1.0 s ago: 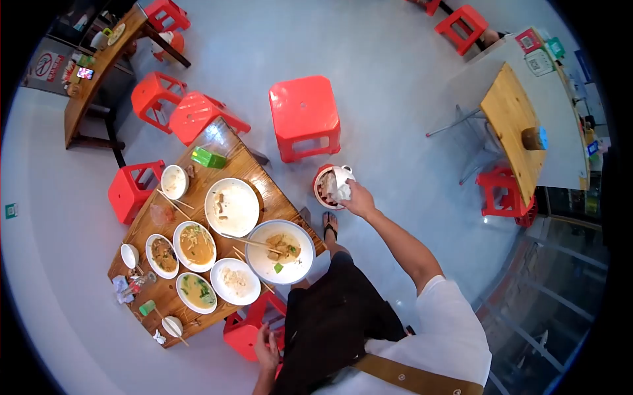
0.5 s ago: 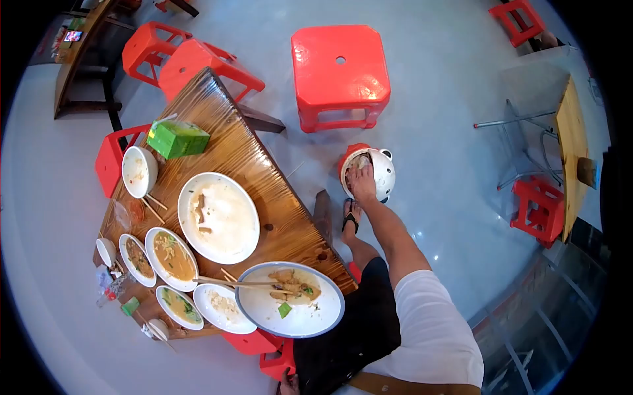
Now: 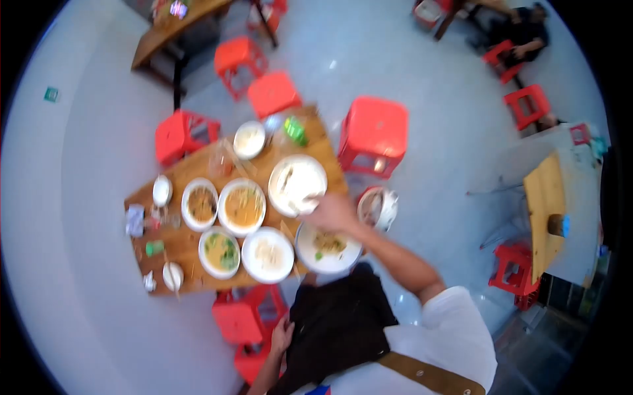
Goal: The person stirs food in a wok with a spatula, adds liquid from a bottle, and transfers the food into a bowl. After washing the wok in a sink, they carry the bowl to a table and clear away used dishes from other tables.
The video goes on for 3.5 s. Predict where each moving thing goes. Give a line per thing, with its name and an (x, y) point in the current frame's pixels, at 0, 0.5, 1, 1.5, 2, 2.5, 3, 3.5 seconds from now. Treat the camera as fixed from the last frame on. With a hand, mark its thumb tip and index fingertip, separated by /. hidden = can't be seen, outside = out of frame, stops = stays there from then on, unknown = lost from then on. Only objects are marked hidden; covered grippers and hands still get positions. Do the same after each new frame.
pair of wooden chopsticks: (319, 230) (333, 239) (367, 243) (336, 240) (326, 252) (346, 247) (345, 256) (348, 254)
white bowl of soup with leafy greens: (220, 253) (220, 253) (220, 253) (220, 253) (217, 253) (223, 259) (293, 252) (311, 263)
left hand: (293, 325)/(287, 318) (277, 307)/(274, 299) (271, 293)/(272, 289) (231, 274)/(236, 272) (214, 270)/(214, 265) (214, 279)/(214, 269) (275, 271)/(274, 257) (296, 272)/(289, 265)
right hand: (306, 218)/(314, 206) (319, 253)/(326, 248) (390, 251)/(381, 248) (349, 242)/(343, 240) (331, 258)/(329, 255) (361, 257)/(354, 257) (364, 265)/(359, 262) (366, 263)/(362, 259)

